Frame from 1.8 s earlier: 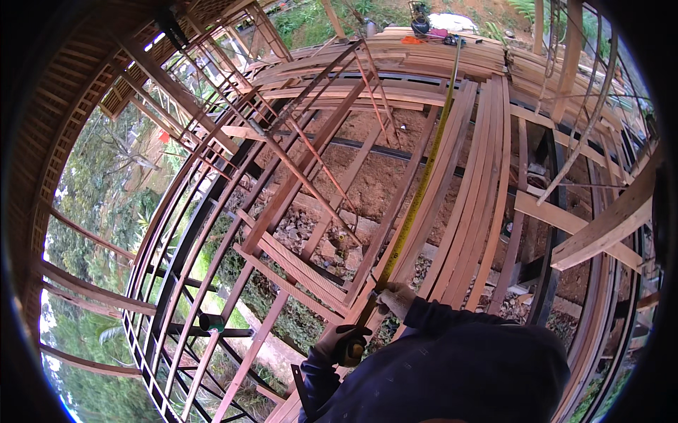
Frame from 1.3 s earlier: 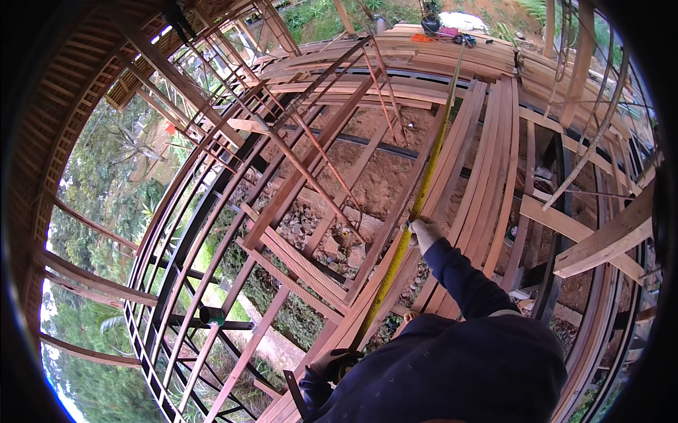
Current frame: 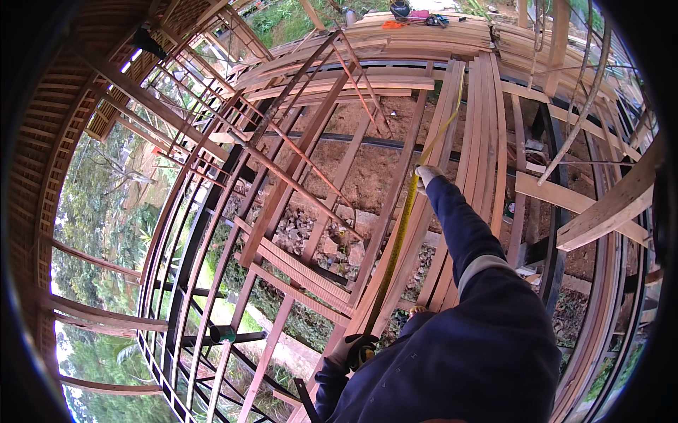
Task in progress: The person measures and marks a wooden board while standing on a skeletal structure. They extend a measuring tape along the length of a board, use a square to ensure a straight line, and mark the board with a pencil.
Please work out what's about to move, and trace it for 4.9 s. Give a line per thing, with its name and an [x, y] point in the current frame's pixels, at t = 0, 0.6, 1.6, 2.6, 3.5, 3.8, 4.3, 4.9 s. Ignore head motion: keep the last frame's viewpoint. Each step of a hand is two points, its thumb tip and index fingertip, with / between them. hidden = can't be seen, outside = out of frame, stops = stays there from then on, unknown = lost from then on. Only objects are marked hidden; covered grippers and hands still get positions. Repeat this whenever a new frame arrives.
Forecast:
yellow and black tape measure: [363, 354] [353, 372] [343, 396] [358, 366] [428, 243] [424, 257] [421, 250] [417, 260]
try square with teal handle: [306, 400] [298, 406] [289, 422] [312, 392] hidden hidden hidden hidden
left hand: [366, 339]/[373, 339] [363, 363]/[370, 362] [350, 387]/[355, 390] [363, 352]/[370, 354] [429, 229]/[436, 235] [423, 246]/[430, 250] [422, 236]/[426, 241] [417, 240]/[421, 246]
right hand: [416, 171]/[414, 172] [408, 261]/[411, 262] [394, 307]/[393, 307] [426, 220]/[423, 222] [444, 149]/[441, 150] [445, 130]/[443, 131] [445, 138]/[444, 137] [440, 159]/[441, 159]

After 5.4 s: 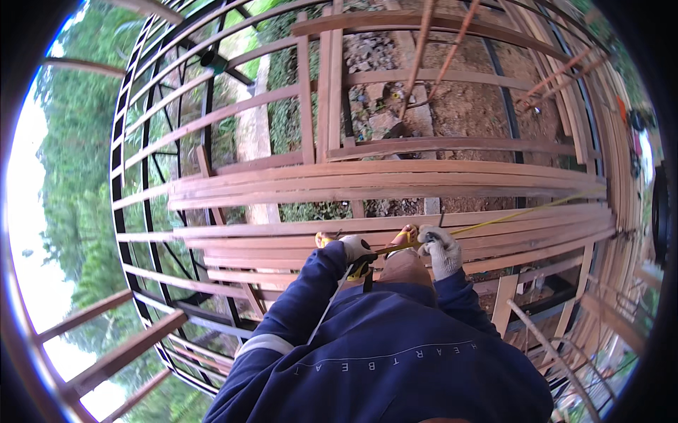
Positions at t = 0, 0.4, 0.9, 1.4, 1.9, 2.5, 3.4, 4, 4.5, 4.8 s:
yellow and black tape measure: [361, 269] [347, 271] [332, 274] [319, 276] [274, 266] [227, 255] [189, 251] [181, 264] [203, 210] [213, 192]
try square with teal handle: [332, 300] [347, 304] [238, 310] [323, 223] [295, 275] [310, 294] [256, 284] [256, 284] [287, 255] [315, 240]
dark pencil: hidden [317, 236] [223, 264] [322, 164] [291, 231] hidden hidden hidden [292, 255] hidden
left hand: [375, 256]/[368, 259] [344, 274]/[339, 276] [347, 271]/[343, 270] [331, 266]/[327, 264] [281, 256]/[279, 255] [237, 248]/[237, 251] [195, 245]/[196, 247] [189, 256]/[191, 254] [208, 203]/[208, 206] [218, 185]/[217, 186]
right hand: [429, 241]/[425, 233] [252, 308]/[237, 294] [234, 295]/[231, 297] [335, 198]/[331, 192] [296, 256]/[292, 251] [312, 299]/[311, 301] [256, 286]/[260, 287] [256, 288]/[260, 290] [287, 258]/[290, 260] [312, 241]/[311, 242]

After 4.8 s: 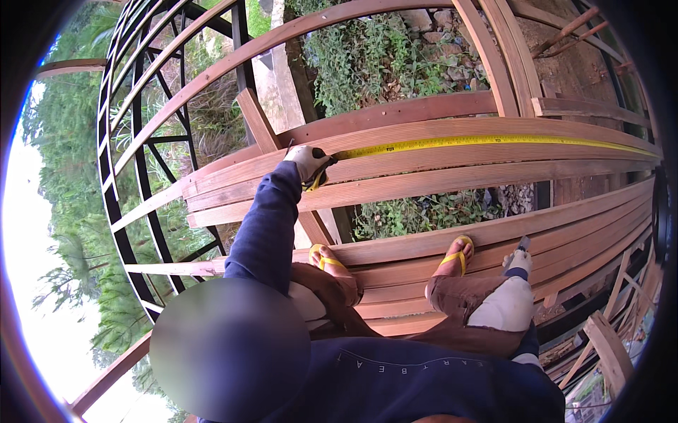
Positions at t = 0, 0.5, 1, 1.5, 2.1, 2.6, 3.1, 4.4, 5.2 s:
yellow and black tape measure: [316, 176] [309, 166] [292, 170] [266, 172] [247, 172] stops
dark pencil: hidden hidden hidden hidden [458, 126] [329, 122] [276, 148] [269, 160] [268, 162]
left hand: [329, 157]/[321, 161] [319, 149]/[311, 155] [297, 154]/[291, 161] [270, 160]/[264, 167] [247, 166]/[237, 166] [246, 168]/[234, 164] [248, 168]/[240, 166] stops
right hand: [518, 249]/[516, 250] [521, 244]/[519, 246] [523, 241]/[523, 243] [530, 232]/[535, 234] [459, 127]/[453, 109] [332, 121]/[322, 119] [280, 145]/[275, 145] [272, 159]/[268, 157] [271, 162]/[267, 160]

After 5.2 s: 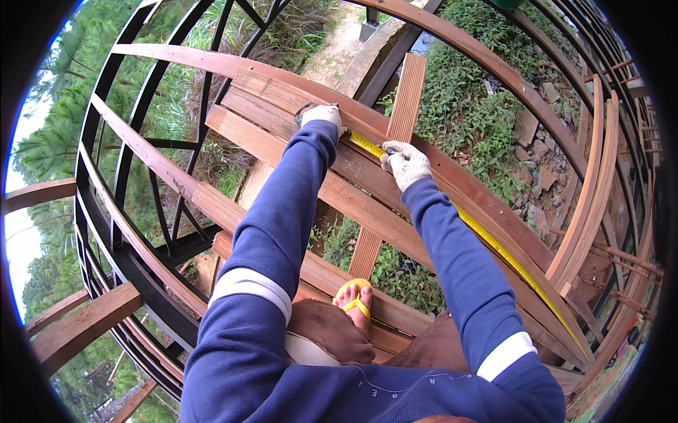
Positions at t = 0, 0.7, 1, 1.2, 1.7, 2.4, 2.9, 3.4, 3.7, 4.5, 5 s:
yellow and black tape measure: [342, 131] [341, 131] [342, 131] [339, 132] [327, 153] [498, 288] [517, 337] [509, 321] [503, 304] [509, 311] [509, 313]
dark pencil: [385, 149] [384, 151] [385, 150] [402, 146] [524, 224] [576, 304] [559, 338] [552, 321] [547, 318] [541, 319] [545, 330]
left hand: [344, 130]/[331, 114] [345, 130]/[331, 115] [345, 129]/[332, 114] [344, 129]/[330, 115] [346, 150]/[343, 129] [500, 276]/[488, 271] [512, 321]/[502, 321] [504, 308]/[495, 307] [492, 289]/[486, 285] [496, 297]/[488, 295] [491, 294]/[482, 291]
right hand: [390, 154]/[385, 146] [390, 154]/[384, 146] [391, 154]/[385, 147] [410, 152]/[403, 144] [513, 245]/[515, 234] [561, 300]/[567, 302] [558, 344]/[559, 338] [547, 323]/[549, 320] [541, 322]/[544, 315] [535, 325]/[536, 321] [540, 333]/[541, 330]

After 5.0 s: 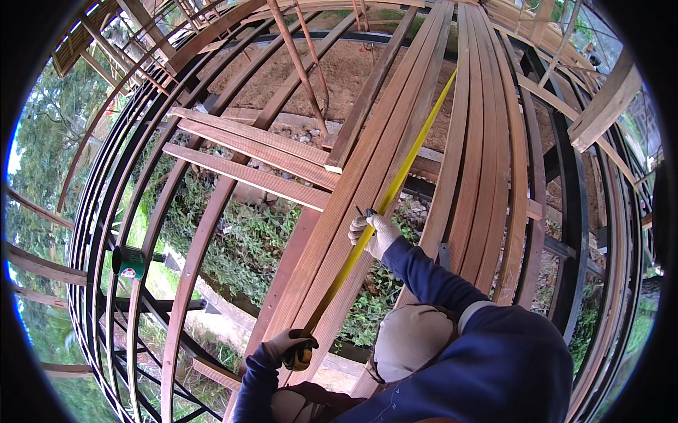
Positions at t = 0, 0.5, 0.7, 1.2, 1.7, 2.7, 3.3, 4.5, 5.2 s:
yellow and black tape measure: [298, 354] [307, 342] [301, 321] [348, 278] [464, 226] [462, 230] [462, 230] hidden hidden
try square with teal handle: [445, 257] [445, 257] [445, 257] [445, 257] [445, 257] [445, 257] hidden [267, 417] [255, 411]
dark pencil: [361, 214] [325, 262] [318, 286] [348, 258] hidden hidden hidden [247, 406] [242, 366]
left hand: [310, 341]/[314, 344] [315, 325]/[318, 315] [293, 295]/[284, 286] [337, 273]/[321, 252] [278, 299]/[280, 296] [261, 353]/[266, 349] [300, 407]/[298, 402] outside [280, 418]/[287, 420]
right hand: [369, 218]/[361, 224] [331, 273]/[325, 277] [325, 319]/[315, 304] [352, 293]/[343, 278] [465, 230]/[467, 231] [444, 288]/[449, 280] [421, 263]/[422, 255] [257, 403]/[254, 406] [261, 373]/[254, 369]

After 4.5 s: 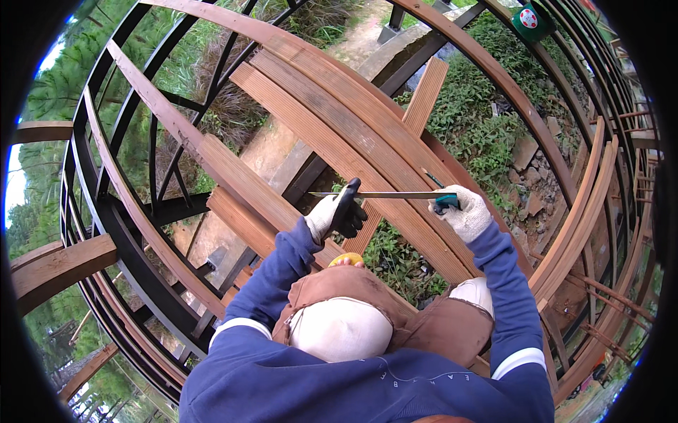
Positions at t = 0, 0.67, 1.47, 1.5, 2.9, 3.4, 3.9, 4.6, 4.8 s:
try square with teal handle: [400, 196] [392, 155] [416, 124] [417, 125] [372, 118] [397, 157] [389, 148] [386, 150] [385, 153]
dark pencil: [433, 179] [460, 168] [451, 189] [452, 190] [456, 165] [430, 117] stops
left hand: [356, 184]/[363, 209] [371, 190]/[358, 191] [387, 157]/[376, 143] [388, 157]/[377, 143] [352, 161]/[337, 155] [377, 185]/[366, 174] [341, 186]/[332, 181] [394, 199]/[392, 169] [402, 203]/[400, 172]
right hand: [443, 208]/[436, 196] [450, 195]/[449, 180] [430, 226]/[451, 193] [430, 226]/[452, 193] [437, 193]/[454, 178] [421, 147]/[421, 129] [426, 140]/[425, 128] [421, 133]/[419, 125] [423, 132]/[421, 125]

